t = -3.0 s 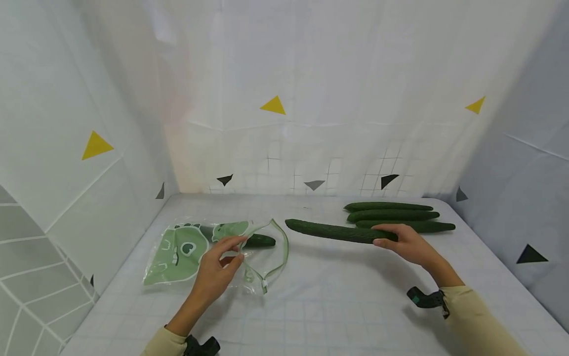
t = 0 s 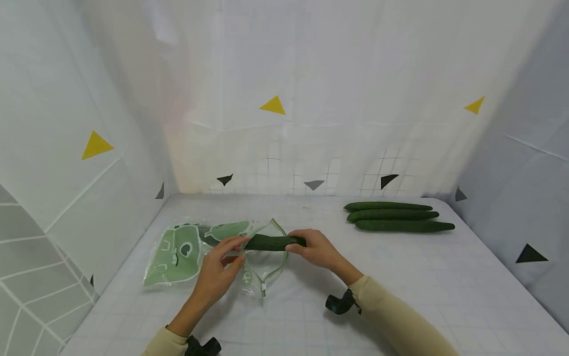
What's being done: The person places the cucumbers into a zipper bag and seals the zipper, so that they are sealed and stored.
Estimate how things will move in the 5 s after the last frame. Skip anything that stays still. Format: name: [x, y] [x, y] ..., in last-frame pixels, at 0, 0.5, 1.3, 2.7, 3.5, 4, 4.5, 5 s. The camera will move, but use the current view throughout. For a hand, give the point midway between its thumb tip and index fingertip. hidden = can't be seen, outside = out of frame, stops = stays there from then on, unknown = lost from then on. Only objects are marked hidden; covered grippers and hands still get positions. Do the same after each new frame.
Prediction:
right hand: [291, 243] [287, 251] [302, 257] [270, 250] [272, 253] [301, 238] [350, 208] [391, 199]

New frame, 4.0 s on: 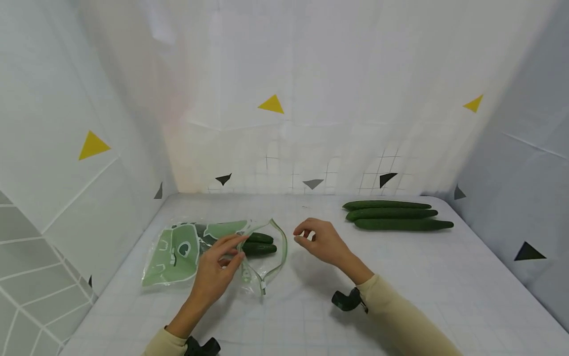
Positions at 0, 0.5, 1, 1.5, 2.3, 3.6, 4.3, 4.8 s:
long dark green cucumber: [404, 224] [404, 224] [404, 224] [404, 224] [402, 224] [401, 229] [385, 228] [364, 226]
right hand: [300, 237] [349, 207] [390, 198] [413, 203] [428, 225] [429, 232] [415, 232] [392, 229]

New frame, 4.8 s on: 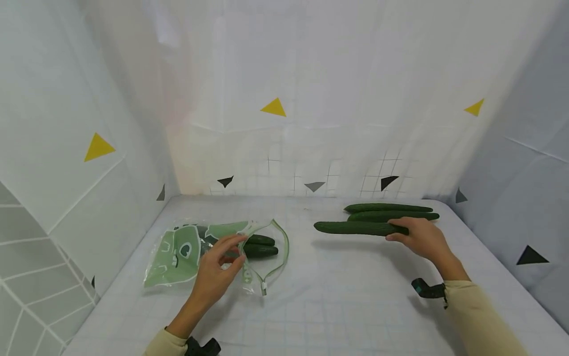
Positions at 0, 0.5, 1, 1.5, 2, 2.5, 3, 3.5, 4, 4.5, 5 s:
long dark green cucumber: [365, 228] [345, 225] [329, 233] [304, 242] [291, 248] [276, 254] [265, 264] [272, 266] [276, 265] [276, 264] [265, 258]
right hand: [393, 231] [374, 230] [358, 237] [339, 245] [324, 251] [309, 257] [298, 266] [309, 266] [320, 273] [314, 268] [301, 263]

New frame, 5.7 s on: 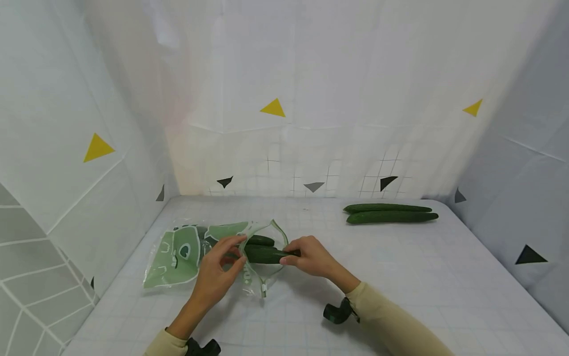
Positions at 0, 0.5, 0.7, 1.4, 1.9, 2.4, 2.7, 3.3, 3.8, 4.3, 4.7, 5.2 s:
long dark green cucumber: [392, 216] [392, 216] [392, 216] [392, 216] [392, 216] [392, 216] [392, 216] [392, 216] [392, 216] [393, 217] [393, 221] [399, 232]
right hand: [286, 261] [276, 257] [272, 258] [264, 260] [276, 263] [279, 265] [281, 260] [351, 221] [395, 210] [421, 218] [432, 222] [440, 234]

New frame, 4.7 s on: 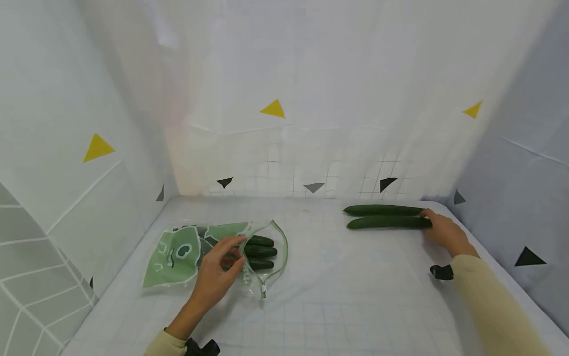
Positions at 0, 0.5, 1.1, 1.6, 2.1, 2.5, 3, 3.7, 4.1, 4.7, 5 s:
long dark green cucumber: [393, 222] [398, 232] [402, 230] [403, 233] [401, 237] [400, 234] [385, 233] [355, 235] [332, 240] [302, 242] [291, 244]
right hand: [432, 224] [440, 236] [445, 234] [444, 251] [445, 260] [443, 255] [426, 252] [396, 251] [372, 253] [343, 255] [332, 257]

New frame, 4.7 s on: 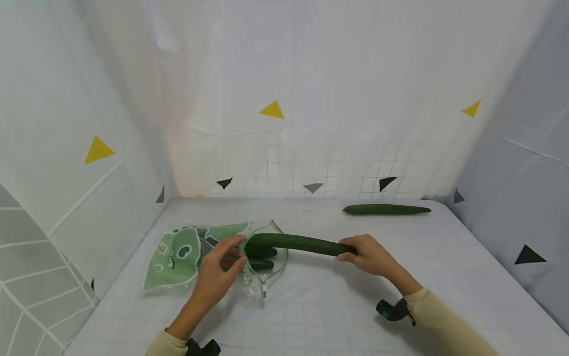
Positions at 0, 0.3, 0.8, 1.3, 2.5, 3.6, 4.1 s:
long dark green cucumber: [301, 242] [290, 244] [270, 255] [258, 258] [260, 277] stops
right hand: [342, 255] [331, 256] [307, 264] [288, 268] [280, 280] [281, 266] [332, 232]

